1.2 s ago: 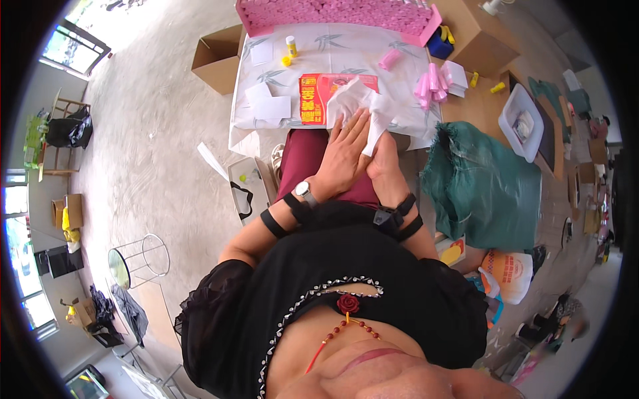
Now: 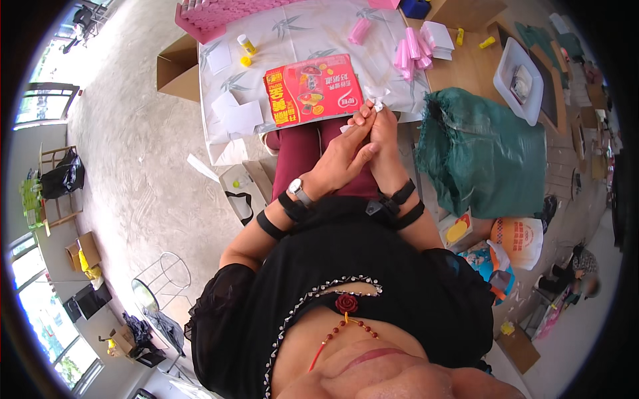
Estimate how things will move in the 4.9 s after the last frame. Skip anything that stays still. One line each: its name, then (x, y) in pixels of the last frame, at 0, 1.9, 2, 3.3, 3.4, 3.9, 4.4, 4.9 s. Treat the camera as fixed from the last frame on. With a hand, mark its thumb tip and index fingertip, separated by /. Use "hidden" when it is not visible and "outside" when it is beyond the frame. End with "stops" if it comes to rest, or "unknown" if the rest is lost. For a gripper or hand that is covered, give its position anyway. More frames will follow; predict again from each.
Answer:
white wet wipe: (375, 104) (349, 125) (349, 124) (369, 108) (340, 92) (330, 108) (331, 90) (340, 102)
left hand: (375, 146)/(371, 113) (344, 110)/(344, 105) (343, 107)/(343, 103) (368, 113)/(372, 93) (337, 94)/(347, 85) (327, 101)/(336, 110) (344, 111)/(346, 96) (346, 106)/(347, 117)
right hand: (373, 101)/(368, 104) (357, 114)/(345, 108) (358, 115)/(346, 109) (397, 97)/(354, 92) (393, 104)/(355, 96) (344, 129)/(337, 116) (372, 103)/(346, 95) (357, 115)/(347, 121)

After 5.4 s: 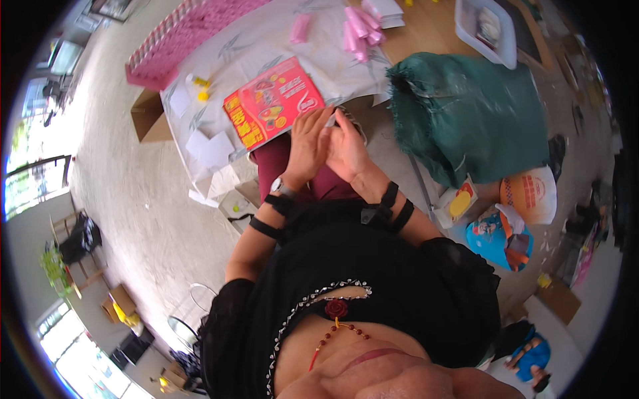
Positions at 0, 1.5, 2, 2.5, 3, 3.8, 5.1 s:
white wet wipe: (332, 119) (345, 120) (348, 123) (408, 36) hidden hidden hidden
wet wipes packet with yellow lid: (459, 202) (459, 202) (459, 202) (459, 202) (467, 196) (286, 155) (260, 217)
left hand: (329, 129)/(332, 110) (352, 114)/(358, 111) (345, 123)/(353, 108) (330, 129)/(323, 98) (278, 145)/(281, 137) (292, 208)/(249, 172) (325, 307)/(327, 307)
right hand: (339, 111)/(307, 119) (365, 110)/(353, 108) (353, 119)/(346, 122) (422, 58)/(426, 58) (445, 186)/(476, 193) (281, 174)/(288, 137) (253, 144)/(253, 131)

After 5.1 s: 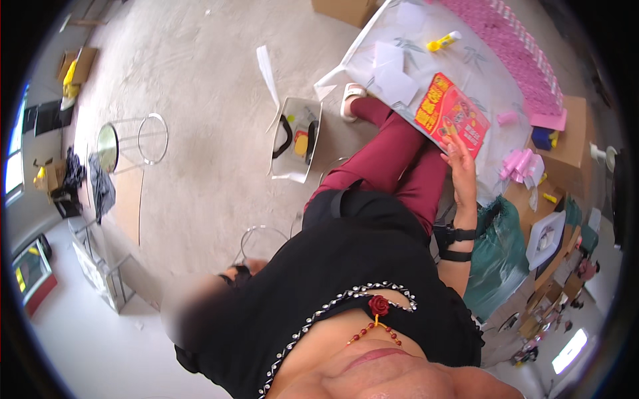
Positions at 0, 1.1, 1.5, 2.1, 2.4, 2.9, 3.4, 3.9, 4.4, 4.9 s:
left hand: (273, 263)/(272, 264) (511, 203)/(522, 166) (509, 181)/(512, 150) (489, 165)/(495, 140) (410, 96)/(412, 89) (372, 92)/(374, 99) (386, 98)/(392, 103) (424, 116)/(442, 138) (441, 140)/(448, 154) (463, 151)/(458, 171)
right hand: (450, 144)/(449, 131) (524, 199)/(529, 161) (515, 181)/(502, 150) (499, 159)/(478, 132) (467, 145)/(443, 131) (453, 135)/(440, 144) (460, 134)/(437, 127) (454, 130)/(462, 113) (458, 141)/(469, 123) (473, 156)/(480, 138)

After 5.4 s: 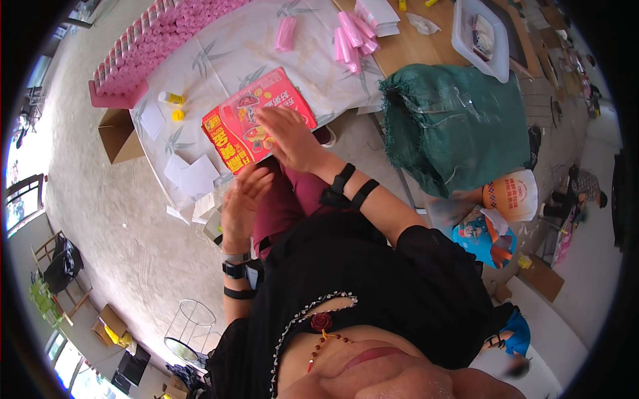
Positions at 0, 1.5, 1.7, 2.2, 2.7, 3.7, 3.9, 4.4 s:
white paper sheets: (198, 176) (213, 177) (218, 178) (221, 184) (227, 179) (241, 165) (180, 176) (182, 180)
left hand: (231, 181)/(252, 164) (210, 190)/(211, 194) (217, 194)/(216, 195) (204, 189)/(209, 183) (207, 187)/(211, 179) (228, 188)/(228, 181) (206, 194)/(201, 190) (171, 186)/(161, 187)
right hand: (269, 143)/(258, 119) (236, 167)/(227, 151) (218, 164)/(221, 157) (222, 173)/(222, 173) (228, 174)/(226, 166) (241, 160)/(239, 151) (226, 167)/(225, 144) (367, 59)/(373, 50)

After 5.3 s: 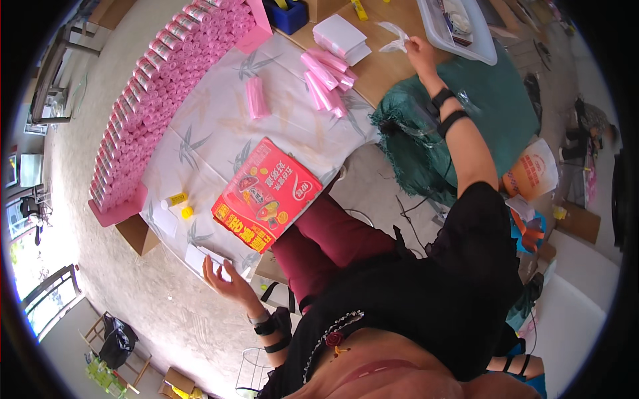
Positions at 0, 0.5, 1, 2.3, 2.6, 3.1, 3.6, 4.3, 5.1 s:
white wet wipe: (394, 38) (316, 199) (281, 272) (275, 267) (288, 269) (317, 190) (325, 204) (321, 196) hidden
left hand: (223, 261)/(207, 257) (267, 255)/(263, 237) (276, 291)/(274, 281) (280, 285)/(281, 265) (325, 278)/(291, 255) (347, 270)/(328, 242) (335, 223)/(340, 200) (348, 243)/(329, 200) (371, 256)/(341, 205)
right hand: (404, 42)/(404, 43) (330, 176)/(315, 172) (281, 244)/(272, 240) (273, 253)/(268, 259) (279, 226)/(276, 238) (324, 162)/(315, 175) (333, 166)/(328, 177) (312, 175)/(300, 178) (337, 214)/(334, 219)

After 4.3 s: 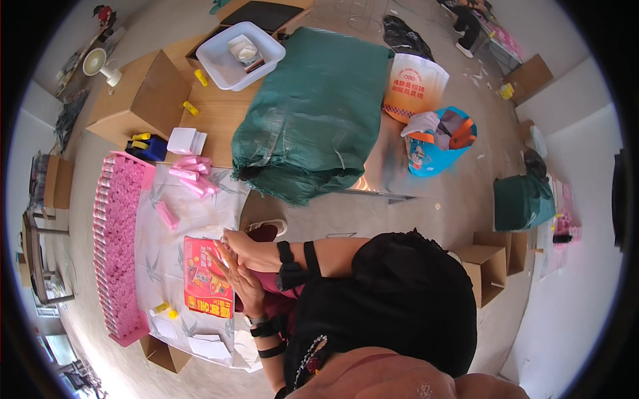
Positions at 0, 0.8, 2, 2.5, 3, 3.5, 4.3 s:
white wet wipe: (225, 245) hidden (218, 307) (225, 266) (232, 297) (231, 293) hidden
left hand: (242, 264)/(219, 244) (256, 264)/(224, 242) (251, 293)/(204, 274) (222, 296)/(198, 291) (228, 301)/(215, 296) (209, 307)/(215, 298) (211, 330)/(198, 321)
right hand: (222, 236)/(219, 243) (225, 249)/(229, 254) (218, 282)/(215, 280) (214, 239)/(209, 250) (209, 267)/(214, 293) (227, 289)/(219, 293) (207, 300)/(201, 301)

